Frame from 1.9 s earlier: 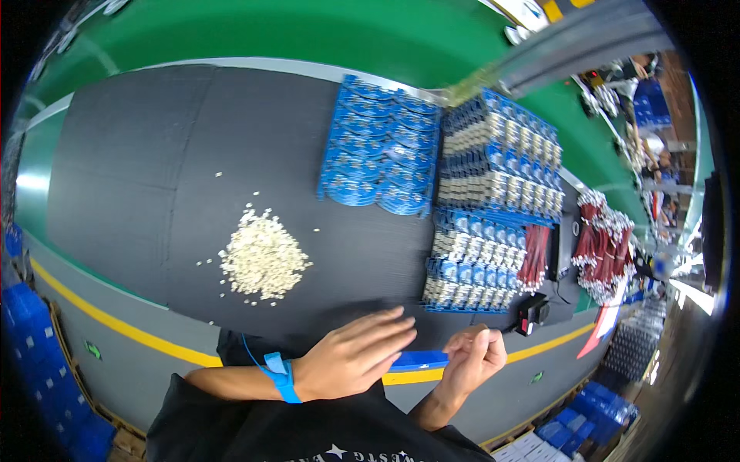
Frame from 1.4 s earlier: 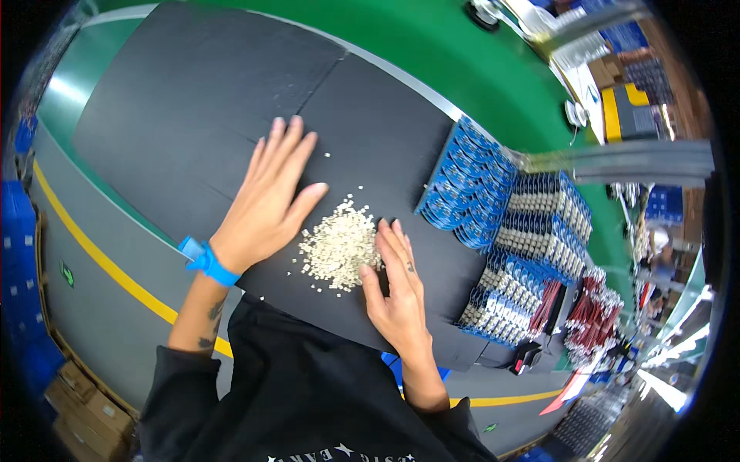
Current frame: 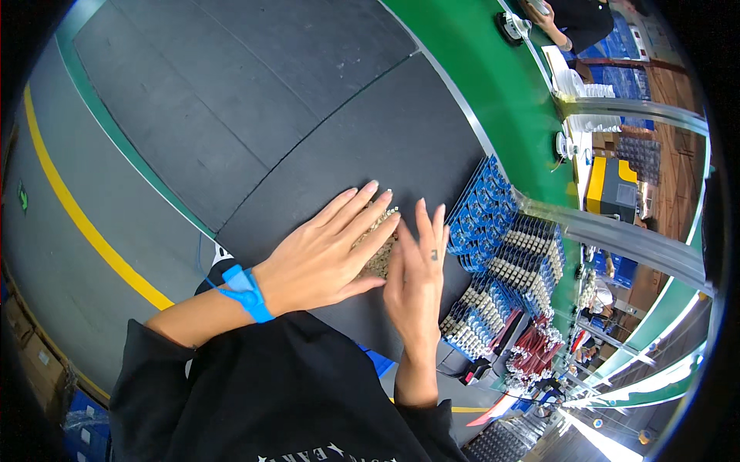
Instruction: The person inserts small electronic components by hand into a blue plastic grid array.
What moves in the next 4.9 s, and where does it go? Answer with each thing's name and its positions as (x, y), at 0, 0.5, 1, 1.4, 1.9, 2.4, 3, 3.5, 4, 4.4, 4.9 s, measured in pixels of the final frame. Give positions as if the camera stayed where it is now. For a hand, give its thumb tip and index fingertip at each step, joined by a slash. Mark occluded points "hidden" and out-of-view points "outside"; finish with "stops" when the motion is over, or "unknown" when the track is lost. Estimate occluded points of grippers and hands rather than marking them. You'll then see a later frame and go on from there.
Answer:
blue circuit board panel: (482, 214) (482, 214) (482, 214) (482, 214) (482, 214) (482, 214) (507, 213) (543, 224) (558, 245) (424, 226) (384, 250)
pile of small white components: (376, 245) (368, 246) (389, 249) (389, 249) (388, 248) (413, 261) (428, 265) stops
left hand: (377, 279)/(392, 216) (344, 298)/(367, 201) (367, 278)/(390, 207) (366, 283)/(394, 217) (324, 289)/(369, 194) (380, 296)/(412, 230) (384, 274)/(401, 236) (386, 270)/(403, 236) (381, 266)/(411, 232) (366, 328)/(401, 229) (292, 387)/(351, 272)
right hand: (402, 249)/(405, 224) (387, 252)/(388, 224) (401, 245)/(435, 222) (390, 242)/(425, 221) (400, 261)/(398, 239) (428, 239)/(476, 227) (475, 235)/(507, 230) (566, 259)/(564, 243) (583, 338)/(579, 302) (518, 264)/(504, 245) (433, 285)/(446, 253)

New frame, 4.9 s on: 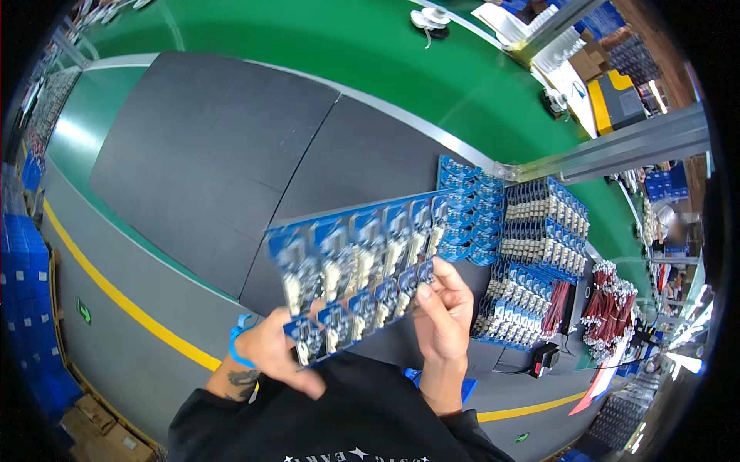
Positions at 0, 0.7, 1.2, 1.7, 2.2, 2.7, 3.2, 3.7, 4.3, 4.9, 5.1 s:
blue circuit board panel: (358, 275) (371, 333) (290, 247) (317, 289) (297, 275) (343, 303) (315, 276) (353, 290) (318, 268) (301, 256) (317, 275)
left hand: (307, 402)/(330, 299) (326, 391)/(368, 371) (324, 332)/(313, 268) (343, 323)/(348, 297) (330, 311)/(331, 286) (344, 317)/(332, 267) (329, 315)/(337, 293) (346, 319)/(338, 270) (333, 320)/(340, 293) (323, 303)/(314, 272) (330, 322)/(328, 290)
right hand: (418, 292)/(423, 258) (417, 294)/(401, 262) (435, 275)/(429, 273) (365, 302)/(370, 300) (369, 297)/(377, 286) (345, 296)/(351, 291) (337, 304)/(340, 298) (343, 303)/(348, 296) (321, 312)/(326, 302) (353, 297)/(357, 291) (303, 331)/(313, 315)

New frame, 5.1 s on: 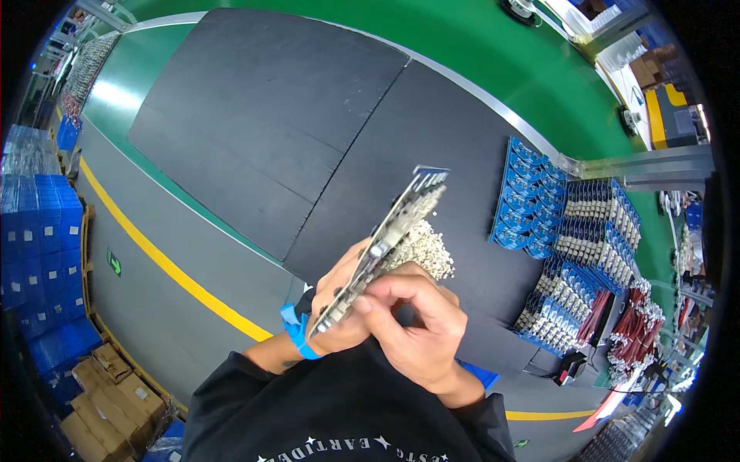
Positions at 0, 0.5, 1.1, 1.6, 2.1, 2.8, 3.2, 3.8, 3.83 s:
blue circuit board panel: (379, 246) (374, 253) (411, 262) (397, 251) (390, 244) (316, 202) (341, 217) (372, 260) (379, 260)
left hand: (383, 298)/(385, 263) (396, 290)/(382, 239) (405, 298)/(401, 244) (398, 274)/(393, 237) (392, 279)/(380, 227) (329, 226)/(309, 206) (348, 272)/(325, 222) (376, 273)/(361, 256) (375, 273)/(360, 257)
right hand: (358, 306)/(372, 290) (353, 303)/(361, 292) (381, 303)/(386, 294) (393, 295)/(390, 288) (375, 304)/(378, 286) (394, 292)/(391, 288) (429, 246)/(424, 242) (423, 250)/(419, 259) (423, 252)/(420, 260)

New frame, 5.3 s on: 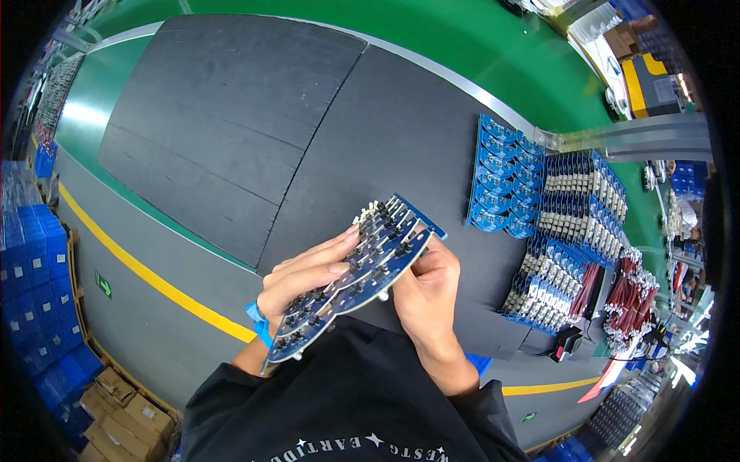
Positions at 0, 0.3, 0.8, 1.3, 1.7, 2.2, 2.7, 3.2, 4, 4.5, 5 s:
blue circuit board panel: (353, 275) (357, 280) (327, 254) (299, 242) (356, 266) (326, 236) (353, 259) (285, 195) (320, 229) (343, 264) (348, 261)
left hand: (352, 303)/(343, 266) (353, 303)/(345, 272) (329, 277)/(312, 257) (299, 262)/(282, 250) (346, 287)/(341, 259) (305, 260)/(290, 239) (345, 279)/(332, 251) (265, 248)/(257, 210) (339, 294)/(325, 240) (344, 285)/(341, 252) (344, 278)/(349, 249)
right hand: (387, 240)/(382, 231) (390, 244)/(380, 237) (382, 247)/(382, 238) (388, 247)/(382, 252) (396, 249)/(387, 239) (390, 247)/(387, 243) (408, 252)/(393, 244) (393, 250)/(394, 231) (373, 258)/(385, 228) (371, 261)/(380, 237) (375, 251)/(386, 222)

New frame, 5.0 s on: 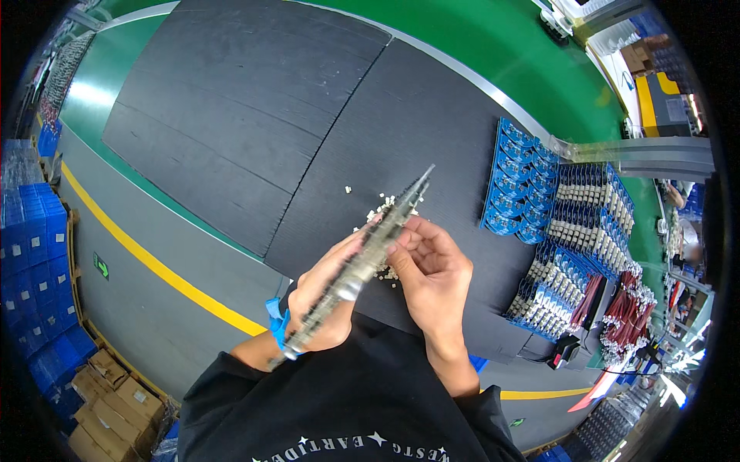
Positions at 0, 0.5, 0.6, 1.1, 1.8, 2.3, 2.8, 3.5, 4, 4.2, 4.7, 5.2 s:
blue circuit board panel: (361, 256) (359, 257) (357, 257) (373, 257) (359, 254) (354, 253) (351, 250) (376, 247) (378, 241) (386, 243) stops
left hand: (357, 273)/(365, 244) (351, 277)/(362, 251) (354, 273)/(364, 248) (361, 274)/(367, 236) (353, 268)/(366, 232) (351, 264)/(367, 229) (352, 260)/(367, 227) (365, 268)/(365, 221) (370, 266)/(368, 218) (371, 268)/(368, 223) (385, 273)/(379, 220) (381, 268)/(377, 217)
right hand: (388, 247)/(401, 219) (385, 246)/(402, 216) (386, 247)/(404, 216) (378, 253)/(403, 218) (371, 262)/(397, 226) (385, 249)/(402, 222) (382, 254)/(400, 226) (373, 267)/(397, 225) (379, 263)/(403, 229) (374, 270)/(402, 232) (379, 284)/(418, 232) (381, 281)/(414, 231)

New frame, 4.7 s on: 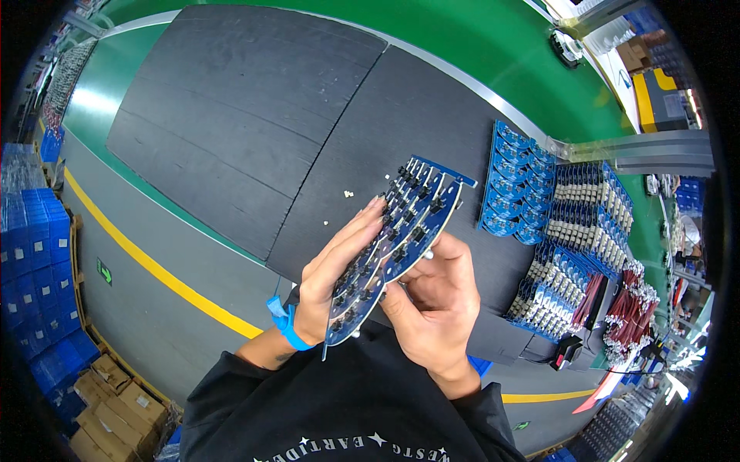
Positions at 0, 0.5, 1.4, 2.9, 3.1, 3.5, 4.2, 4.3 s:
blue circuit board panel: (391, 245) (388, 241) (393, 240) (287, 182) (292, 195) (283, 201) (333, 287) (331, 286)
left hand: (383, 273)/(376, 221) (380, 268)/(375, 218) (391, 275)/(375, 212) (311, 249)/(277, 191) (313, 252)/(278, 199) (300, 251)/(277, 201) (322, 331)/(323, 273) (320, 325)/(318, 273)
right hand: (377, 283)/(414, 231) (378, 279)/(410, 230) (388, 298)/(420, 247) (384, 377)/(411, 342) (380, 388)/(412, 353) (414, 349)/(430, 321) (398, 236)/(412, 220) (395, 238)/(407, 222)

